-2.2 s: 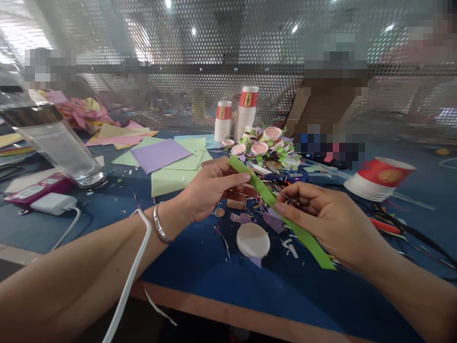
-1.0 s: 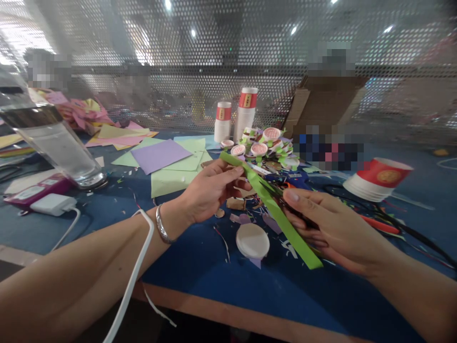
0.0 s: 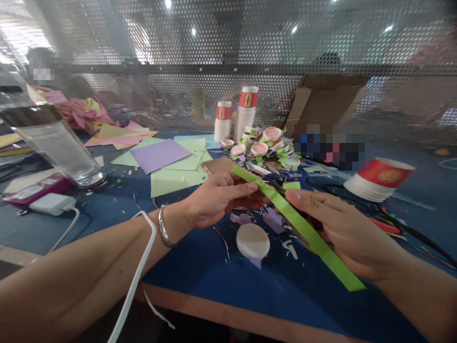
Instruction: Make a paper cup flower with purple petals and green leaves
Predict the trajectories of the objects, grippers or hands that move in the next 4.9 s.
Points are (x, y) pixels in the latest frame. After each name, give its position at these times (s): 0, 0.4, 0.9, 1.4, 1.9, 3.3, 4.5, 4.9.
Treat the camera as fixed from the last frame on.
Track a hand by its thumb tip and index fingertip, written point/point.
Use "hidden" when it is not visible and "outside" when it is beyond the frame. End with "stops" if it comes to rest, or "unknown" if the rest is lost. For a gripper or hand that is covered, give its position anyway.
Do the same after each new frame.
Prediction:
green paper strip: (296, 219) (298, 222) (298, 226) (296, 227) (295, 233) (283, 240) (299, 250) (293, 258)
green paper strip: (290, 186) (292, 176) (288, 178) (287, 178) (285, 178) (288, 178) (291, 175) (291, 177)
small dark red scissors: (301, 215) (301, 215) (301, 217) (299, 216) (294, 214) (277, 204) (274, 195) (273, 196)
left hand: (264, 185)/(266, 189) (266, 186)/(266, 188) (267, 189)/(268, 192) (268, 191)/(269, 195) (269, 197)/(273, 198) (282, 211)/(275, 206) (270, 198)/(275, 203) (267, 201)/(275, 204)
right hand: (279, 191)/(278, 209) (279, 194)/(282, 206) (278, 196)/(281, 212) (278, 193)/(289, 215) (279, 194)/(292, 217) (273, 194)/(283, 218) (275, 196)/(295, 220) (274, 200)/(290, 224)

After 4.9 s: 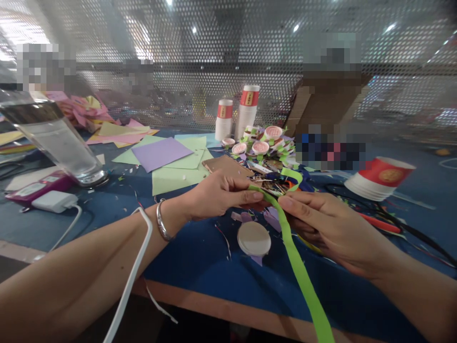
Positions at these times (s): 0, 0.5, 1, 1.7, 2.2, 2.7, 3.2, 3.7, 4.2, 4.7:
green paper strip: (294, 255) (299, 260) (307, 259) (298, 264) (300, 267) (302, 268) (287, 203) (248, 165) (231, 166) (210, 151)
green paper strip: (293, 175) (292, 179) (289, 184) (287, 185) (287, 185) (293, 181) (286, 199) (246, 171) (231, 173) (222, 166)
small dark red scissors: (274, 194) (272, 195) (272, 198) (269, 202) (267, 201) (271, 197) (284, 183) (296, 201) (293, 215) (297, 214)
left hand: (269, 199)/(276, 203) (266, 202)/(273, 208) (262, 207)/(269, 216) (270, 217)/(272, 223) (269, 216)/(270, 222) (266, 214)/(270, 222) (255, 178)/(254, 187) (215, 157)/(215, 171) (205, 165)/(202, 169) (196, 139)/(192, 140)
right hand: (275, 198)/(291, 222) (276, 200)/(292, 225) (274, 202)/(291, 226) (270, 202)/(284, 228) (269, 202)/(288, 229) (274, 195)/(282, 225) (286, 188)/(291, 207) (273, 206)/(289, 209) (274, 220)/(284, 217) (279, 216)/(291, 218)

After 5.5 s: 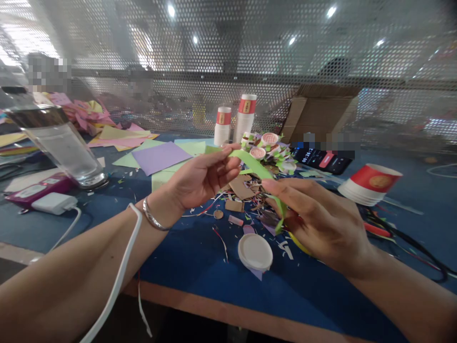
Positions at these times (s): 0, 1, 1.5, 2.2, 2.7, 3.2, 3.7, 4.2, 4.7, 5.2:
green paper strip: (257, 169) (286, 199) (271, 193) (264, 212) (265, 218) (266, 220) (259, 222) (269, 217) (277, 212) (277, 218)
left hand: (228, 152)/(237, 147) (292, 200)/(286, 204) (288, 199)/(277, 205) (276, 207)/(263, 219) (281, 212)/(263, 225) (286, 215)/(264, 227) (278, 205)/(261, 219) (289, 229)/(261, 232) (286, 243)/(259, 243) (285, 263)/(241, 254)
right hand: (279, 201)/(263, 185) (252, 216)/(269, 232) (256, 211)/(281, 234) (270, 195)/(278, 200) (279, 193)/(283, 208) (282, 192)/(284, 209) (279, 195)/(278, 211) (282, 191)/(284, 206) (290, 184)/(295, 204) (286, 187)/(293, 209)

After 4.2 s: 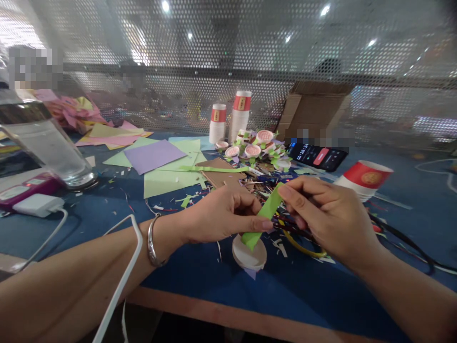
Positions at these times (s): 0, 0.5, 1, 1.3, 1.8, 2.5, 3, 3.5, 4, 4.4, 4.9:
green paper strip: (263, 215) (271, 210) (271, 216) (263, 227) (259, 231) (253, 203) (257, 195) (264, 197) (264, 201) (264, 208) (268, 205)
left hand: (282, 228)/(255, 231) (279, 241)/(252, 242) (278, 262)/(234, 254) (280, 218)/(261, 220) (281, 224)/(257, 224) (260, 188)/(246, 200) (263, 194)/(248, 200) (266, 208)/(255, 209) (260, 211)/(252, 214) (273, 225)/(258, 221) (277, 227)/(264, 218)
right hand: (276, 188)/(278, 204) (284, 182)/(289, 202) (280, 184)/(287, 207) (277, 188)/(282, 210) (270, 194)/(272, 211) (270, 207)/(262, 201) (262, 216)/(256, 216) (263, 204)/(267, 211) (256, 208)/(266, 204) (253, 216)/(264, 212) (256, 214)/(269, 212)

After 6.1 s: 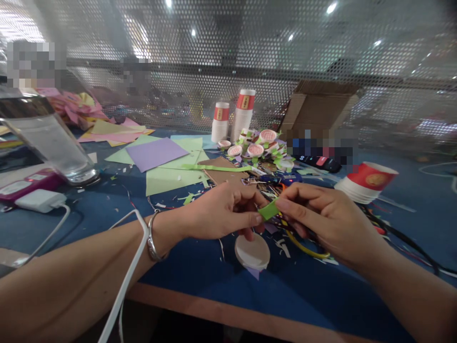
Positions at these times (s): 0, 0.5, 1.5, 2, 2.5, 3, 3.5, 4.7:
green paper strip: (268, 211) (266, 208) (269, 207) (262, 199) (257, 190) (265, 196) (266, 201) (264, 206)
left hand: (269, 222)/(267, 219) (279, 216)/(260, 221) (279, 220)/(246, 229) (274, 199)/(258, 201) (259, 186)/(249, 190) (268, 200)/(256, 201) (267, 203)/(258, 209) (260, 218)/(256, 219)
right hand: (268, 205)/(277, 215) (264, 208)/(280, 219) (264, 204)/(280, 219) (264, 202)/(270, 211) (269, 208)/(260, 198) (269, 205)/(267, 208) (268, 203)/(271, 212) (266, 208)/(268, 213)

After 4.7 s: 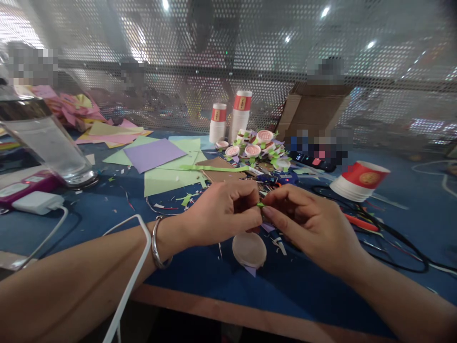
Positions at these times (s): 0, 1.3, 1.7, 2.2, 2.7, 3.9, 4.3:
green paper strip: (261, 205) (270, 207) (266, 202) (264, 205) (261, 198) (242, 178) (245, 175)
small dark red scissors: hidden hidden hidden hidden hidden (295, 223) (286, 210)
left hand: (257, 217)/(253, 218) (276, 214)/(270, 225) (268, 203)/(258, 210) (270, 207)/(260, 209) (269, 197)/(257, 197) (247, 181)/(233, 180) (248, 176)/(236, 174)
right hand: (262, 208)/(265, 212) (270, 203)/(276, 211) (264, 202)/(273, 208) (260, 206)/(271, 214) (270, 199)/(273, 212) (296, 229)/(282, 223) (280, 214)/(271, 214)

